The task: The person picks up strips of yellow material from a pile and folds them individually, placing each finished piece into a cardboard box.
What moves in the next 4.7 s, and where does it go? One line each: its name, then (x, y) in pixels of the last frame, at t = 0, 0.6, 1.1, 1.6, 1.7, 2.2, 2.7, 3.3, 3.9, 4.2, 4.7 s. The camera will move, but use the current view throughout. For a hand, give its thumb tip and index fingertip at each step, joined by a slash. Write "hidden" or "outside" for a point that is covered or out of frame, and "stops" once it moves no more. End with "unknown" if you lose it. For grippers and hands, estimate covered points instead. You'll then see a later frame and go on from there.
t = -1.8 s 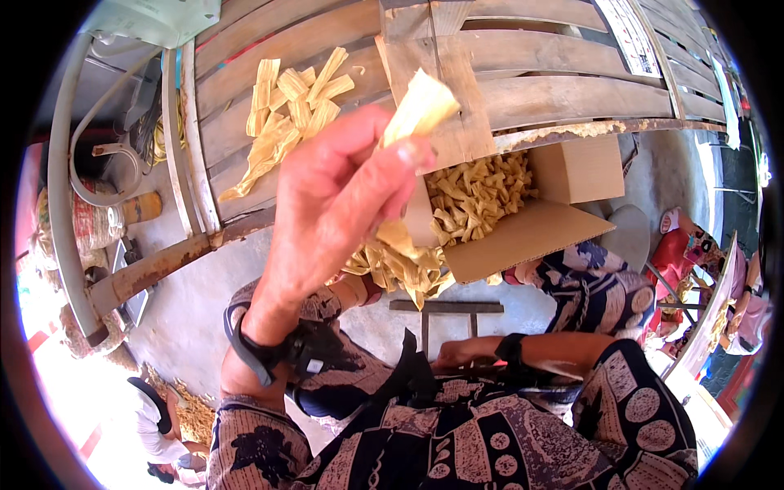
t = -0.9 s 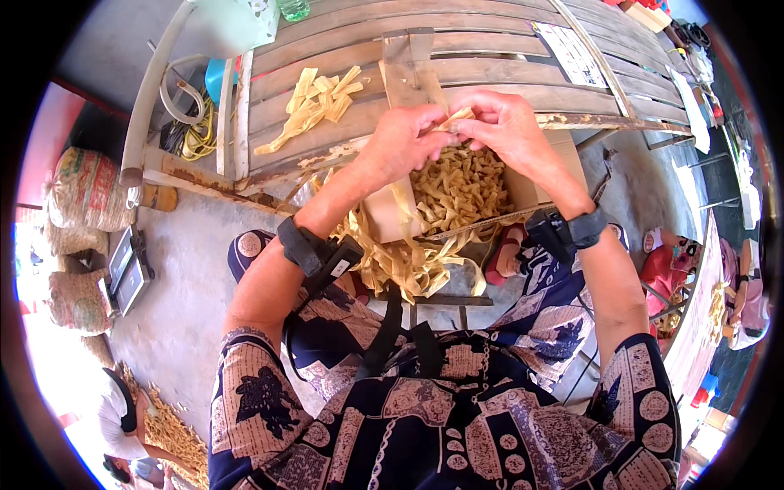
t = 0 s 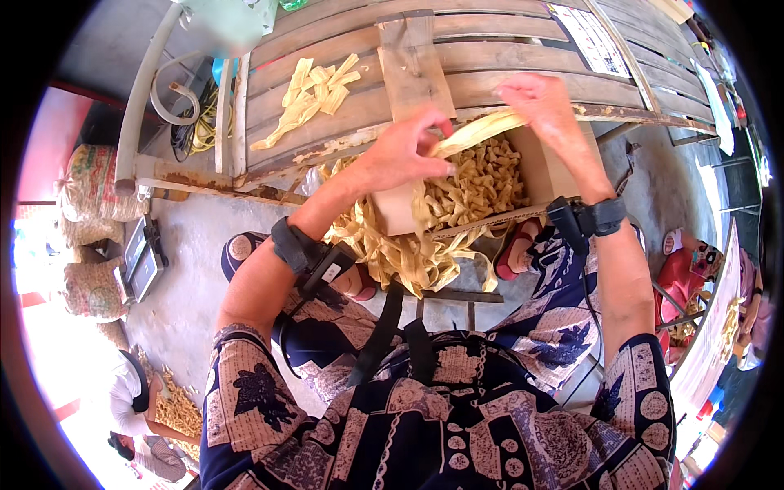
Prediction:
long yellow tofu-skin strip: (468, 134) (441, 90) (440, 150) (445, 163) (443, 179) (457, 158) (451, 122) (440, 128) (454, 125) (443, 117) (410, 47)
left hand: (456, 167)/(454, 140) (393, 71)/(408, 74) (428, 154)/(421, 147) (416, 157)/(414, 150) (417, 155)/(419, 154) (455, 158)/(478, 188) (434, 115)/(449, 122) (434, 128)/(441, 134) (435, 134)/(441, 157) (424, 127)/(425, 146) (397, 50)/(403, 65)
right hand: (500, 95)/(498, 101) (493, 85)/(481, 81) (479, 137)/(472, 134) (479, 163)/(477, 167) (463, 200)/(459, 207) (446, 169)/(433, 150) (443, 124)/(446, 123) (446, 138)/(446, 140) (444, 133)/(432, 132) (465, 109)/(457, 110) (440, 37)/(440, 45)

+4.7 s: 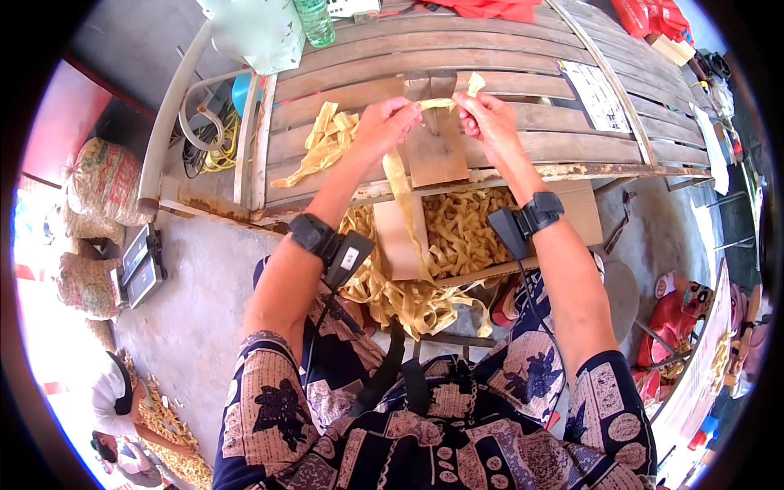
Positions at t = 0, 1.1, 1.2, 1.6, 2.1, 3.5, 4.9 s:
long yellow tofu-skin strip: (429, 105) (457, 195) (458, 201) (451, 224) (478, 204) (448, 194) (451, 176)
left hand: (416, 107)/(420, 121) (449, 209)/(447, 195) (450, 213)/(450, 195) (426, 203)/(433, 202) (464, 195)/(477, 200) (454, 196)/(446, 179) (433, 182)/(431, 201)
right hand: (457, 98)/(456, 105) (469, 171)/(471, 182) (468, 181)/(470, 194) (478, 236)/(473, 233) (576, 244)/(492, 168) (447, 207)/(446, 199) (480, 157)/(485, 168)

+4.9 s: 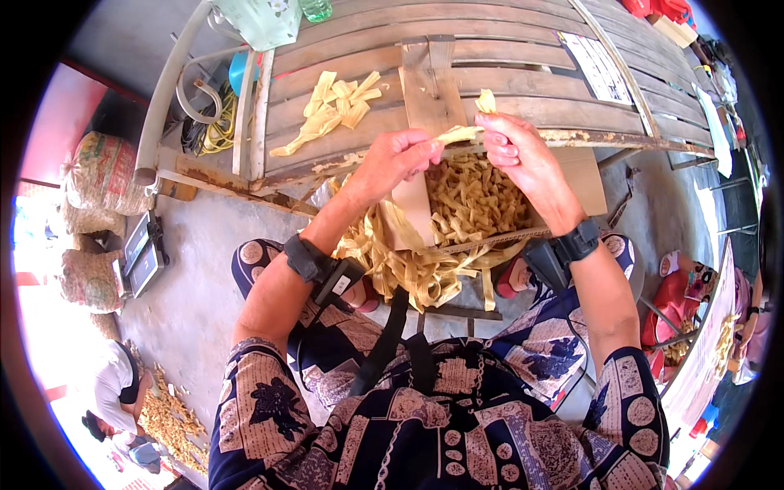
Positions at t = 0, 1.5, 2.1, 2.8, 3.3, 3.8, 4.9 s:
long yellow tofu-skin strip: (453, 136) (462, 159) (464, 139) (460, 147) (448, 153) (468, 136) (439, 139)
yellow tofu-skin knot: hidden hidden hidden hidden hidden (486, 122) (472, 106)
left hand: (435, 143)/(433, 162) (433, 175)/(434, 160) (451, 146)/(464, 171) (446, 134)/(455, 145) (458, 155)/(446, 146) (458, 126)/(469, 145) (427, 146)/(421, 165)
right hand: (482, 117)/(487, 128) (491, 132)/(488, 137) (468, 166)/(444, 153) (465, 154)/(471, 140) (450, 169)/(448, 162) (503, 105)/(494, 94) (463, 122)/(465, 124)

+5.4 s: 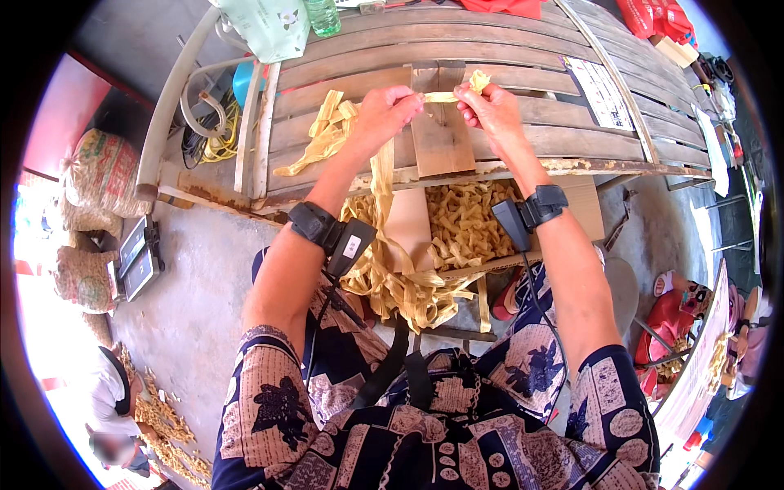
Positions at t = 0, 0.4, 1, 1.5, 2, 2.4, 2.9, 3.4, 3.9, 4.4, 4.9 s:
long yellow tofu-skin strip: (429, 98) (377, 165) (462, 171) (443, 159) (431, 185) (403, 236) (398, 216) (418, 215) (424, 212) (452, 188) (462, 194)
yellow tofu-skin knot: (477, 85) (468, 117) hidden hidden hidden hidden hidden hidden hidden hidden hidden
left hand: (420, 98)/(420, 112) (407, 114)/(410, 123) (445, 183)/(451, 182) (422, 166)/(432, 156) (412, 191)/(418, 190) (376, 229)/(385, 231) (372, 216)/(382, 213) (393, 213)/(399, 215) (405, 212)/(406, 217) (435, 204)/(446, 192) (447, 228)/(451, 202)
right hand: (458, 89)/(458, 91) (467, 124)/(470, 123) (491, 161)/(483, 153) (463, 227)/(459, 227) (466, 224)/(460, 222) (382, 238)/(363, 239) (374, 255)/(355, 250) (473, 255)/(462, 251) (485, 207)/(474, 199) (493, 181)/(483, 178) (493, 155)/(494, 154)

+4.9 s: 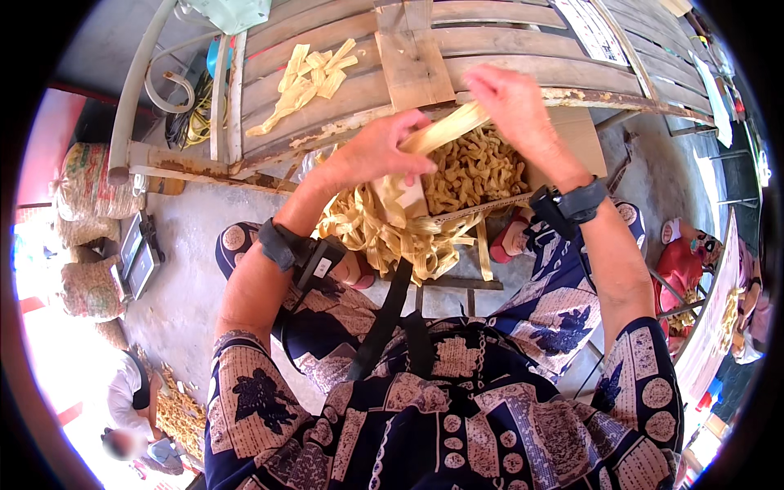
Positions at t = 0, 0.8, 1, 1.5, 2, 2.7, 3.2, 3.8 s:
long yellow tofu-skin strip: (443, 129) (438, 86) (449, 104) (448, 99) (438, 98) (435, 83) (425, 94) (398, 39)
left hand: (430, 166)/(433, 139) (407, 95)/(439, 116) (436, 111)/(456, 149) (430, 98)/(447, 112) (438, 100)/(437, 107) (423, 100)/(433, 118) (402, 107)/(402, 125) (388, 44)/(389, 57)
right hand: (473, 85)/(475, 85) (451, 119)/(418, 102) (434, 124)/(417, 95) (429, 113)/(431, 80) (432, 109)/(436, 118) (470, 55)/(454, 48) (462, 68)/(470, 80) (427, 29)/(430, 39)

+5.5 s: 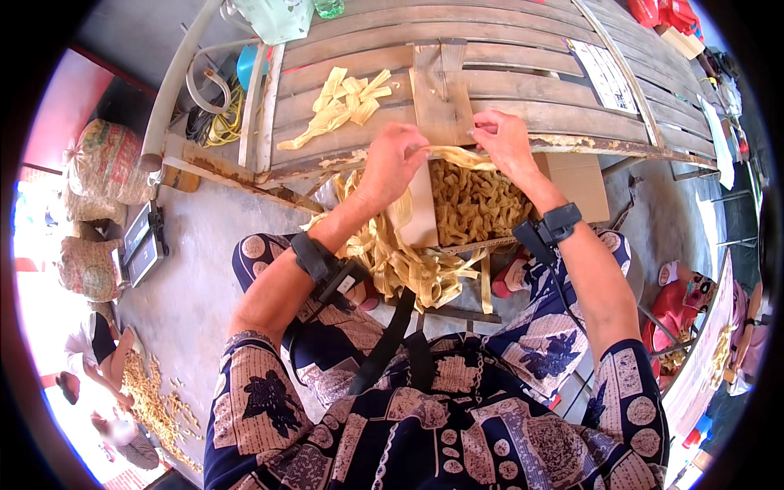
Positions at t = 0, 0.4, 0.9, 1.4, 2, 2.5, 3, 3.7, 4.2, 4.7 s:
long yellow tofu-skin strip: (451, 154) (455, 155) (467, 173) (465, 174) (460, 184) (468, 159) (462, 160) (473, 158) (473, 156) (465, 167)
left hand: (424, 155)/(423, 148) (418, 155)/(418, 145) (434, 168)/(441, 159) (448, 167)/(456, 169) (477, 186)/(484, 203) (453, 146)/(461, 154) (461, 152)/(459, 166) (457, 166)/(455, 190) (452, 171)/(445, 195) (446, 171)/(434, 196)
right hand: (475, 131)/(474, 124) (487, 133)/(488, 127) (490, 170)/(482, 179) (477, 222)/(453, 215) (467, 195)/(455, 176) (472, 165)/(474, 153) (469, 164)/(468, 161) (499, 135)/(486, 144) (497, 135)/(487, 139) (487, 154)/(485, 158)

